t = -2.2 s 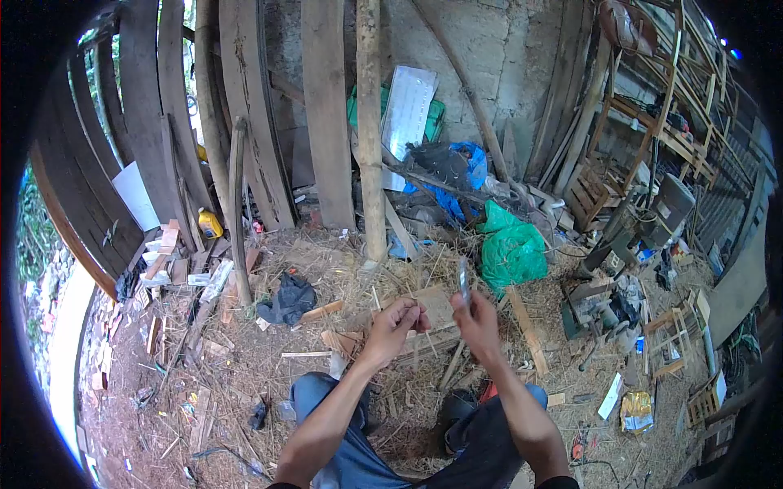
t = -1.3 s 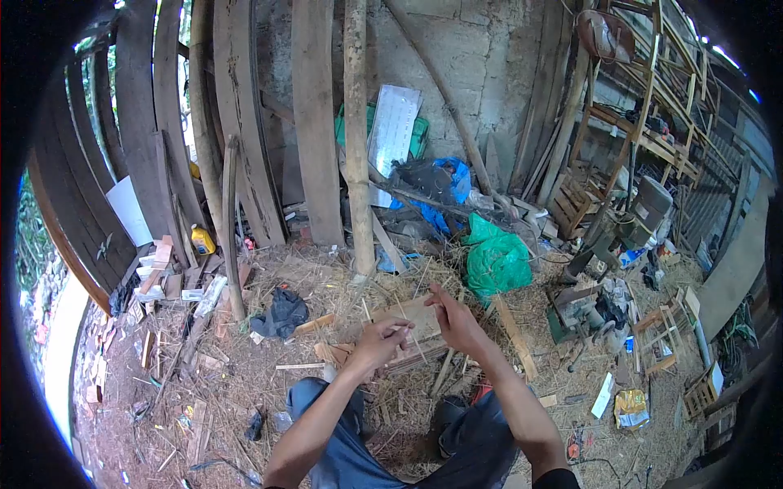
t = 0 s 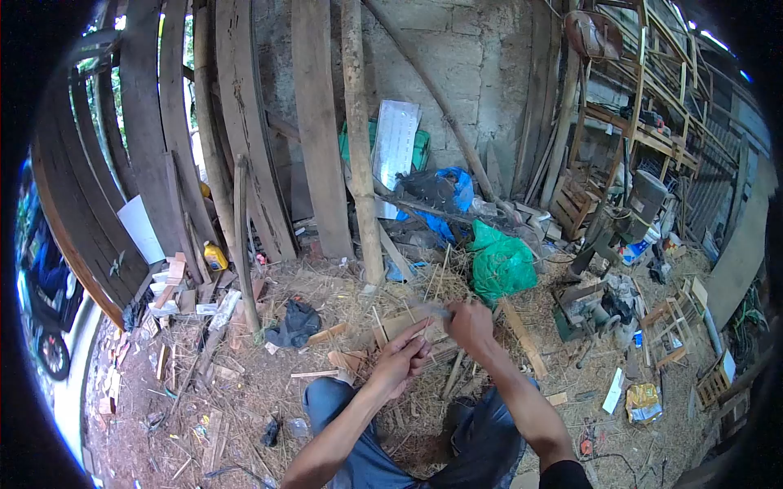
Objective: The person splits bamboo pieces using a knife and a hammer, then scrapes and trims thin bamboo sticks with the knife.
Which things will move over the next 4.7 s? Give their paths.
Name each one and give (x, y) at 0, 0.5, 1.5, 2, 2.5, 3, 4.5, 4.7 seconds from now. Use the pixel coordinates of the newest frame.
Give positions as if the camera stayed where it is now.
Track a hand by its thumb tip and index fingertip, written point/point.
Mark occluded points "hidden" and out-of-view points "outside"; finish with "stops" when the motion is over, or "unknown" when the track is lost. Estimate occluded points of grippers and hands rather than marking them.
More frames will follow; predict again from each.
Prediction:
steel knife with dark handle: (436, 311) (422, 322) (429, 311) (470, 289) (413, 316) (447, 288) (438, 299) (425, 306)
thin bamboo stick: (431, 312) (438, 296) (445, 288) (441, 293) (424, 288) (430, 296) stops
left hand: (422, 338)/(429, 322) (424, 331)/(428, 312) (427, 322)/(434, 308) (416, 332)/(426, 319) (411, 321)/(418, 311) (416, 321)/(421, 308) stops
right hand: (446, 319)/(447, 312) (438, 320)/(436, 316) (450, 305)/(452, 306) (479, 286)/(484, 286) (430, 312)/(432, 312) (463, 286)/(463, 290) (450, 298)/(453, 302) (445, 301)/(448, 305)

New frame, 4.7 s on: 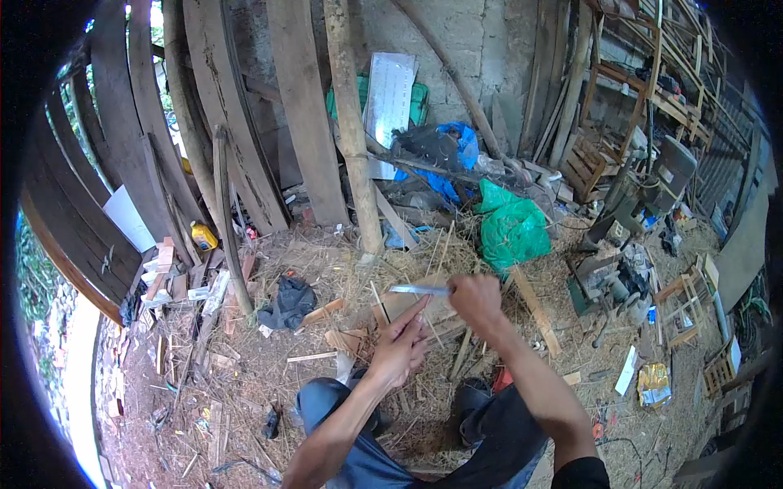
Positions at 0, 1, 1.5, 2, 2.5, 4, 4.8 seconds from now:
steel knife with dark handle: (429, 291) (468, 267) (474, 258) (515, 248) (503, 238) (430, 297) (469, 240)
thin bamboo stick: (436, 279) (448, 296) (444, 307) (440, 295) (432, 324) (413, 333) (412, 340)
left hand: (420, 320)/(425, 300) (429, 331)/(435, 310) (430, 330)/(437, 311) (418, 331)/(429, 313) (429, 333)/(438, 312) (412, 322)/(423, 306) (418, 326)/(428, 312)
right hand: (454, 285)/(458, 288) (473, 279)/(474, 280) (496, 263)/(499, 267) (507, 261)/(514, 269) (469, 264)/(475, 272) (440, 301)/(459, 297) (470, 256)/(468, 273)

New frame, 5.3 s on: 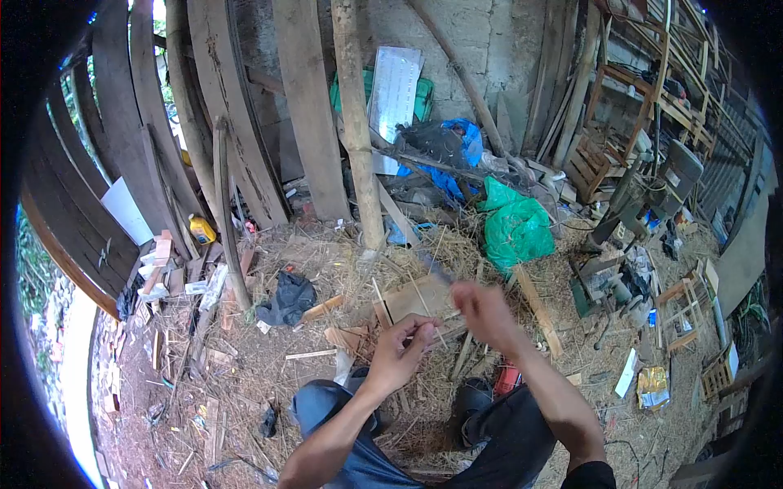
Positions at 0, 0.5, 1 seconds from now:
right hand: (462, 288)/(459, 301) (450, 294)/(449, 303) (445, 299)/(443, 304)

